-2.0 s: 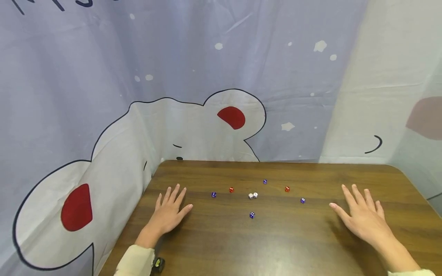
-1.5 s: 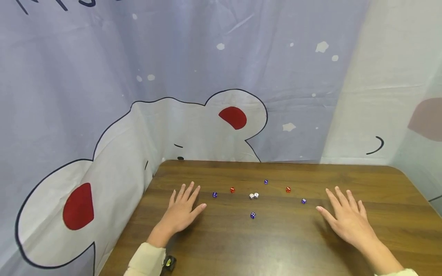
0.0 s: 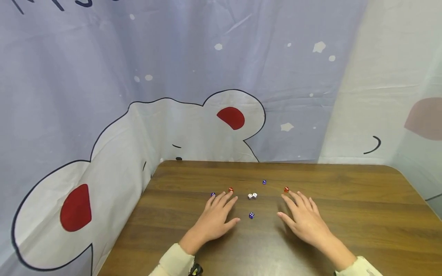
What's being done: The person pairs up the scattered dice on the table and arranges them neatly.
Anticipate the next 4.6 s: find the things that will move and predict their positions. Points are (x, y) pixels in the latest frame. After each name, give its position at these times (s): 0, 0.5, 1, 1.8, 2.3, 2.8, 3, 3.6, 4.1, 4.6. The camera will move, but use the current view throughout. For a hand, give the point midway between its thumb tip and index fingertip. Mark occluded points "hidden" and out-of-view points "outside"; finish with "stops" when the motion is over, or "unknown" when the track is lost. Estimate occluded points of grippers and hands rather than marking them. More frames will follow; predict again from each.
blue die: (251, 215) (251, 215) (251, 215) (251, 215) (252, 218) (254, 220) (254, 222) (255, 229) (257, 237) (257, 243)
left hand: (235, 206) (241, 209) (245, 211) (247, 213) (247, 217) (248, 220) (248, 222) (249, 228) (251, 238) (252, 243)
right hand: (277, 203) (268, 206) (260, 210) (252, 215) (250, 216) (251, 220) (252, 221) (254, 229) (255, 237) (256, 243)

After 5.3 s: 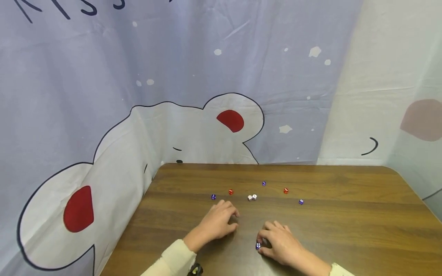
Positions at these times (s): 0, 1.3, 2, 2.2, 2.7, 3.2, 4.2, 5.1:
blue die: (213, 197) (214, 196) (216, 201) (219, 204) (226, 212) (230, 218) (238, 230) (248, 242)
left hand: (236, 221) (213, 195) (215, 201) (218, 204) (225, 213) (228, 218) (236, 231) (247, 243)

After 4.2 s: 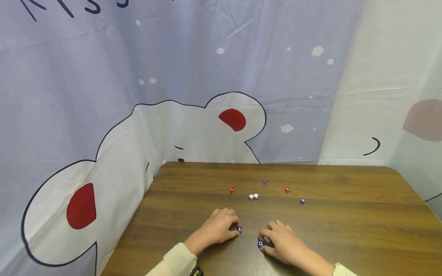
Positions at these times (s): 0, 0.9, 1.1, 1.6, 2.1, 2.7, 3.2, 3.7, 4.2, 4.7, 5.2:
blue die: (239, 229) (249, 241) (253, 242) (257, 243) stops
left hand: (237, 230) (248, 242) (250, 242) (254, 243) stops
right hand: (258, 244) (258, 245) (259, 244) (260, 244) (259, 243) (260, 243) (262, 243) (272, 219) (286, 202) (293, 198) (297, 200)

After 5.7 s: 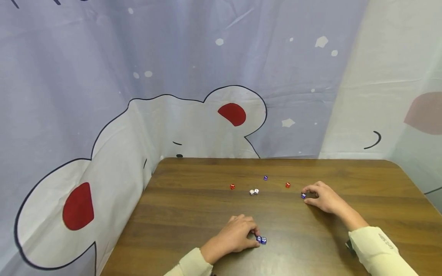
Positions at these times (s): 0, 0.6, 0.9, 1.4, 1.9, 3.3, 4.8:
blue die: (303, 195) (303, 196) (302, 197) (299, 200) (295, 204) (283, 214) (268, 225)
right hand: (300, 197) (300, 197) (300, 197) (297, 201) (292, 205) (281, 215) (266, 224)

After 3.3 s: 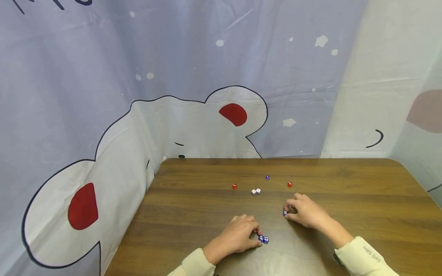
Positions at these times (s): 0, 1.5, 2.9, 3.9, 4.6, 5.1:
blue die: (285, 214) (269, 224) (265, 225) stops
left hand: (258, 239) (258, 239) (255, 208) (263, 177) stops
right hand: (283, 214) (268, 223) (264, 226) stops

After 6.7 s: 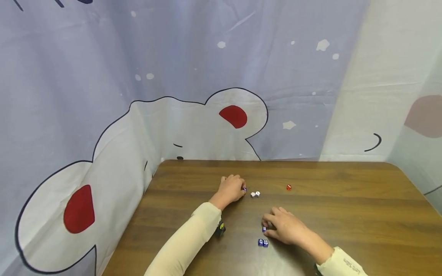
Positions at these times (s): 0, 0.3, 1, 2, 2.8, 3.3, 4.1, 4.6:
blue die: (244, 189) (244, 192) (246, 201) (249, 213) (254, 222) (258, 227) stops
left hand: (242, 190) (241, 193) (244, 202) (246, 212) (250, 221) (254, 226) stops

